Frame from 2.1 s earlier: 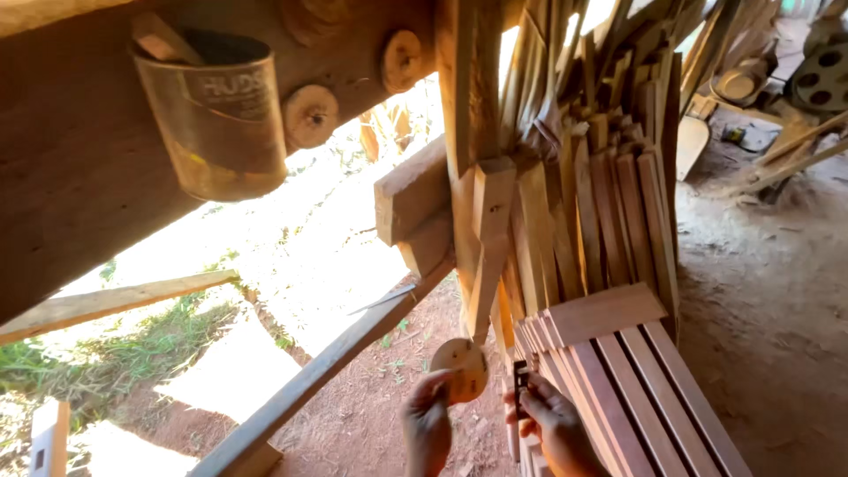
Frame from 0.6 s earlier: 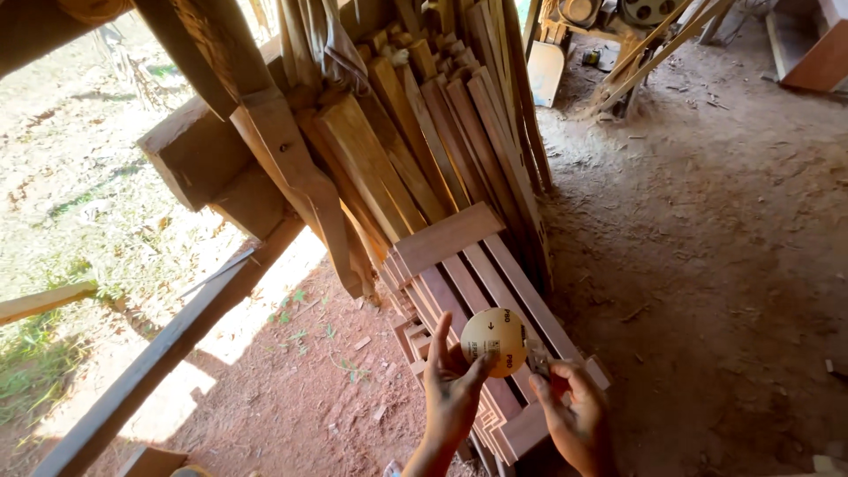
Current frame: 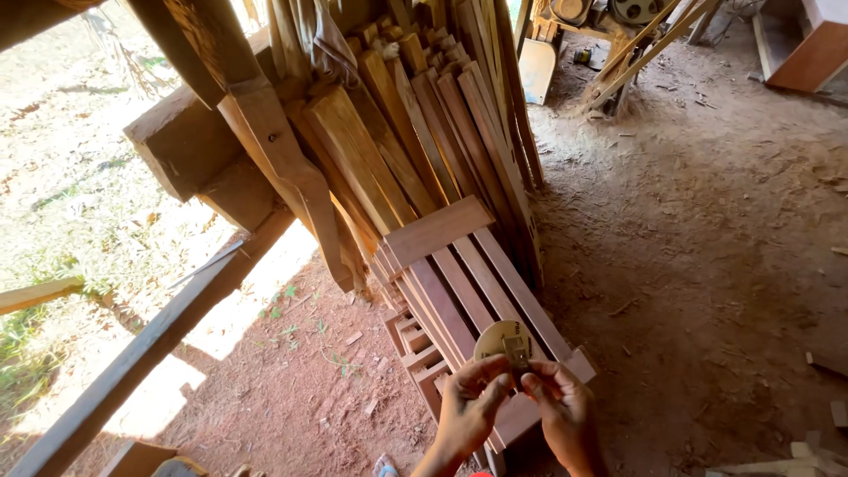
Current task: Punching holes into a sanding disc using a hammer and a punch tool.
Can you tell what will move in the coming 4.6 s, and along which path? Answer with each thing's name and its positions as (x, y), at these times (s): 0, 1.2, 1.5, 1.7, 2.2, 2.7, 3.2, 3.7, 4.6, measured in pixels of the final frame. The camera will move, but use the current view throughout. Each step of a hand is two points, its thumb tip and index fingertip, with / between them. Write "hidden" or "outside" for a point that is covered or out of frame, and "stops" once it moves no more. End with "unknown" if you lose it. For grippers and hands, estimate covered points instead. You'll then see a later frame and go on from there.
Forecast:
round sanding disc: (502, 344) (508, 360) (507, 360) (512, 363) (510, 356) (575, 392) (575, 398) (552, 397) (603, 413)
small metal punch tool: (517, 354) (508, 375) (507, 376) (507, 375) (514, 374) (585, 413) (579, 416) (550, 415) (590, 423)
left hand: (512, 378)/(518, 363) (526, 389)/(531, 384) (526, 389)/(524, 384) (514, 384)/(518, 379) (528, 386)/(521, 375) (592, 426)/(584, 412) (595, 434)/(588, 417) (567, 434)/(561, 420) (592, 434)/(596, 425)
right hand: (526, 383)/(520, 373) (521, 393)/(533, 381) (525, 392)/(533, 379) (526, 390)/(532, 381) (544, 401)/(553, 382) (593, 441)/(598, 422) (591, 443)/(596, 431) (563, 447)/(571, 432) (649, 440)/(633, 409)

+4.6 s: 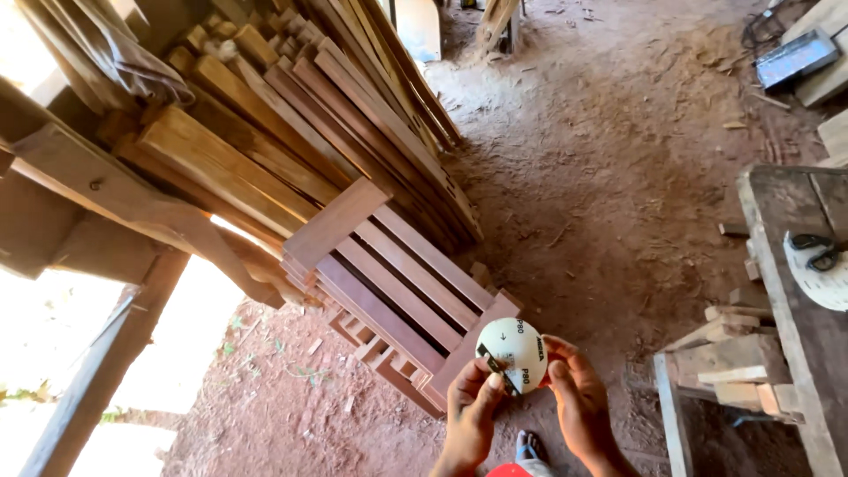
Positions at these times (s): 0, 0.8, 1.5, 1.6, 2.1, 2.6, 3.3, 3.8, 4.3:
small metal punch tool: (497, 370) (511, 362) (523, 361) stops
left hand: (499, 379)/(503, 369) (529, 379)/(523, 368) (534, 376)/(528, 362) (536, 376)/(530, 364) (534, 373)/(527, 362) (532, 375)/(524, 365) (536, 380)/(529, 360) (504, 363)/(469, 329) (510, 365)/(506, 344)
right hand: (554, 368)/(542, 342) (550, 379)/(557, 358) (540, 387)/(539, 366) (539, 388)/(538, 366) (540, 387)/(539, 366) (533, 390)/(534, 370) (528, 378)/(528, 359) stops

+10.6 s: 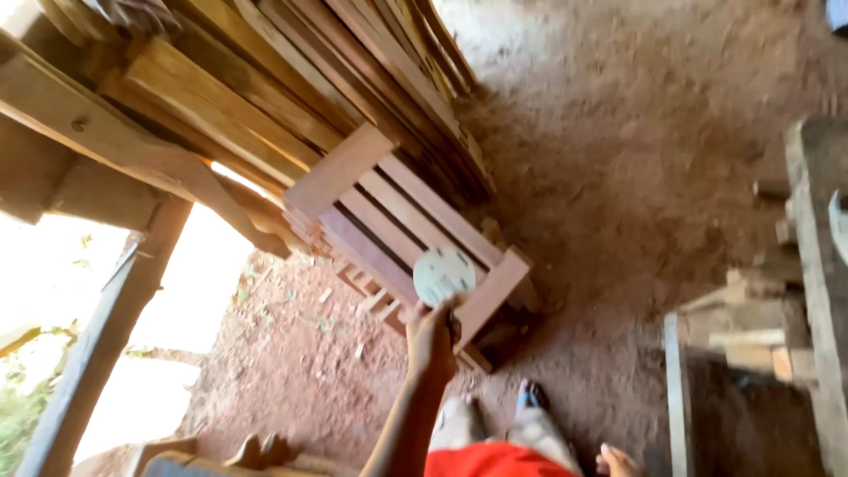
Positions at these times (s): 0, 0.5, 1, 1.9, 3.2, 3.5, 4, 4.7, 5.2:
round sanding disc: (444, 276) (411, 278) (430, 351) (605, 411) (545, 363) (533, 362) (518, 376) (514, 386) (504, 391)
small metal punch tool: hidden hidden hidden (606, 463) (557, 437) (539, 441) (529, 456) (503, 455) (513, 452)
left hand: (449, 299)/(447, 302) (421, 297)/(422, 308) (430, 371)/(433, 372) (611, 435)/(602, 429) (551, 408)/(509, 360) (538, 413)/(485, 363) (516, 425)/(479, 377) (490, 425)/(465, 380) (507, 417)/(509, 397)

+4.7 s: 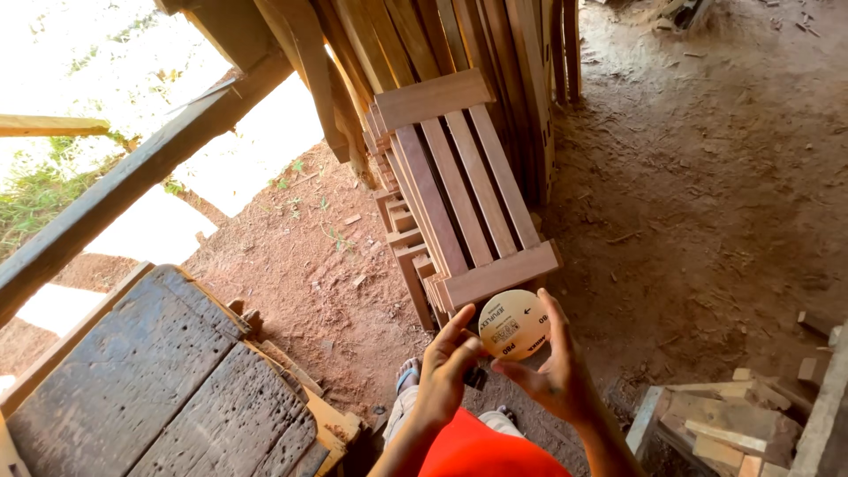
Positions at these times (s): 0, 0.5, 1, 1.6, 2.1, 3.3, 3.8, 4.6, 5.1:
round sanding disc: (514, 325) (503, 326) (501, 321) (499, 323) (499, 310) (503, 327) (484, 331) (422, 348) (409, 359)
small metal punch tool: (474, 378) (488, 372) (479, 365) (475, 362) (477, 355) (501, 376) (485, 374) (414, 403) (401, 412)
left hand: (477, 346)/(470, 307) (497, 341)/(506, 329) (478, 328)/(492, 318) (476, 328)/(489, 327) (477, 321)/(489, 315) (495, 350)/(502, 341) (474, 350)/(467, 322) (404, 369)/(410, 357) (392, 376)/(401, 373)
right hand: (499, 367)/(541, 294) (495, 364)/(529, 296) (495, 362)/(531, 293) (485, 369)/(531, 294) (492, 352)/(535, 290) (507, 366)/(531, 303) (497, 368)/(514, 308) (439, 387)/(452, 312) (421, 396)/(436, 324)

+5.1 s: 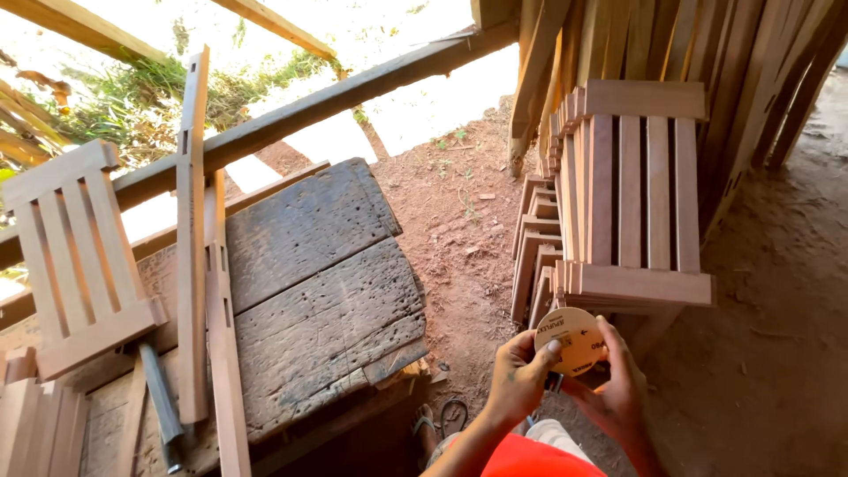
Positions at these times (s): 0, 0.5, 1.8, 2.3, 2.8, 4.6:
round sanding disc: (568, 341) (535, 342) (280, 468) hidden hidden (411, 297)
small metal punch tool: (553, 382) (524, 381) hidden hidden hidden hidden
metal-handled hammer: (159, 391) (159, 391) (159, 391) (217, 372) (210, 369) (558, 388)
left hand: (557, 346)/(563, 348) (520, 354)/(529, 346) (275, 468)/(286, 458) unknown
right hand: (558, 382)/(604, 323) (526, 384)/(557, 318) (312, 446)/(325, 405) (242, 403)/(249, 365) (228, 380)/(240, 372) (555, 422)/(566, 429)

